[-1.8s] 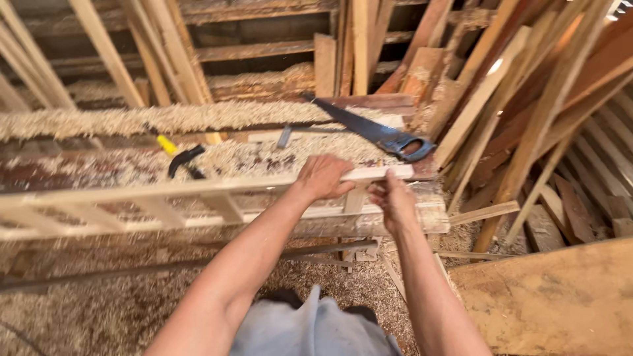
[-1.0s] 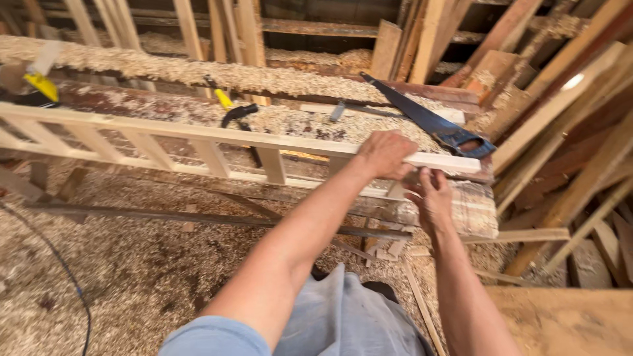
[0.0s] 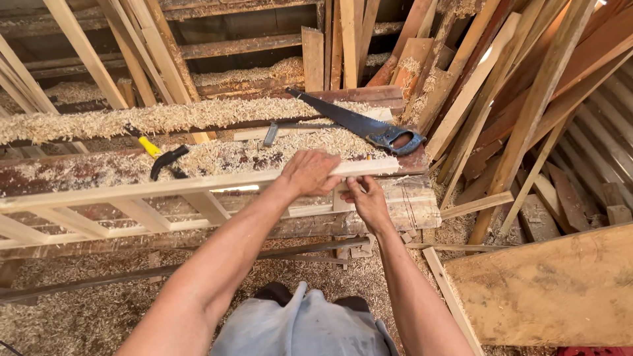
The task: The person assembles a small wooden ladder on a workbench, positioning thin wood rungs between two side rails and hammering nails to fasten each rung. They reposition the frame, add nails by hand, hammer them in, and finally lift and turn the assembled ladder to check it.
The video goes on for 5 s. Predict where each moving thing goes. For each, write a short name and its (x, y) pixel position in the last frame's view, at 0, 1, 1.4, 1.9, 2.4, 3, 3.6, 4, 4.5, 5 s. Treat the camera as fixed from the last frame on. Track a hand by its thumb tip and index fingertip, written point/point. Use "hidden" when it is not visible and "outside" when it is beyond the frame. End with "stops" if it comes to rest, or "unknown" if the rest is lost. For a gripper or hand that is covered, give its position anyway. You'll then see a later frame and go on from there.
claw hammer: (174, 166) (174, 166) (174, 166) (174, 166) (193, 173) (359, 137) (404, 162) (383, 174) (393, 185) (394, 191)
wooden ladder frame: (198, 201) (168, 206) (168, 206) (168, 206) (168, 206) (168, 206) (201, 202) (204, 202) (202, 204) (198, 206)
small metal nail: hidden (325, 150) (297, 147) (170, 167) (166, 169) (346, 166) (349, 172) stops
left hand: (336, 177)/(327, 170) (322, 148)/(332, 163) (301, 151)/(304, 152) (166, 169)/(170, 164) (171, 175)/(174, 176) (345, 170)/(347, 166) (348, 173)/(352, 170) (347, 173)/(350, 174) (344, 185)/(349, 165) (338, 189)/(325, 182)
right hand: (350, 178)/(347, 176) (329, 149)/(327, 150) (320, 131)/(315, 132) (205, 176)/(207, 174) (204, 179)/(214, 176) (357, 154)/(354, 148) (395, 173)/(401, 167) (373, 182)/(382, 171) (384, 192)/(390, 190) (386, 193)/(393, 195)

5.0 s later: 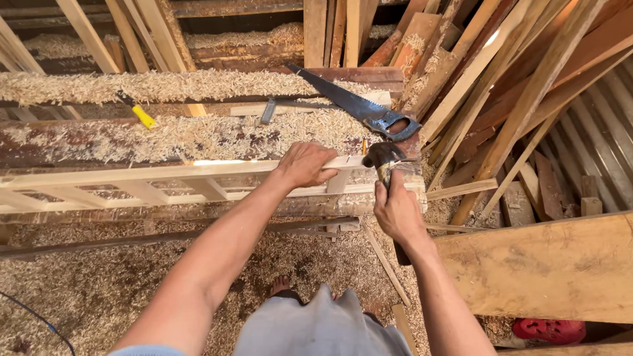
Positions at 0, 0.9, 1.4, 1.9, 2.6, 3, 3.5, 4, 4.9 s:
claw hammer: (389, 183) (418, 161) (469, 130) (443, 152) (381, 153) (369, 167) (371, 179) (374, 178) (363, 163)
small metal nail: hidden hidden hidden hidden hidden hidden hidden (338, 174) (340, 159)
left hand: (334, 173)/(323, 165) (337, 170)/(323, 164) (335, 174)/(325, 167) (337, 177)/(325, 168) (337, 177)/(328, 171) (336, 171)/(325, 157) (322, 210)/(314, 204) (329, 177)/(336, 173) (335, 161)/(340, 158)
right hand: (380, 183)/(387, 184) (408, 160)/(414, 162) (421, 161)/(418, 159) (385, 167)/(380, 178) (375, 170)/(371, 172) (363, 176)/(375, 174) (364, 178)/(375, 178) (365, 176)/(376, 178) (359, 170)/(366, 164)

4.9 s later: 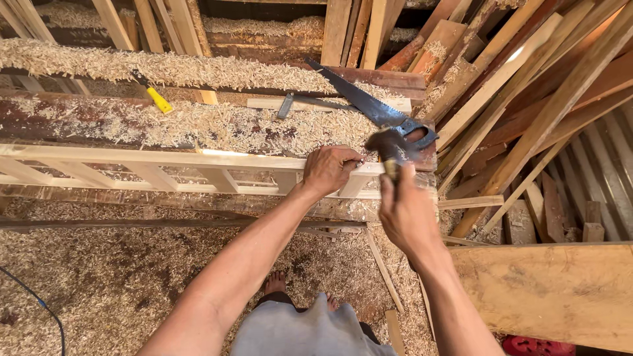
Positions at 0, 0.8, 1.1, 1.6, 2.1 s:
claw hammer: (394, 173) (468, 160) (426, 168) (479, 176) (387, 179)
left hand: (355, 165)/(361, 163) (349, 186)/(332, 173) (351, 183)/(335, 171) (315, 133)/(327, 139) (321, 135)/(324, 126)
right hand: (387, 179)/(393, 173) (423, 181)/(431, 164) (400, 189)/(404, 187) (431, 181)/(431, 182) (380, 193)/(386, 196)

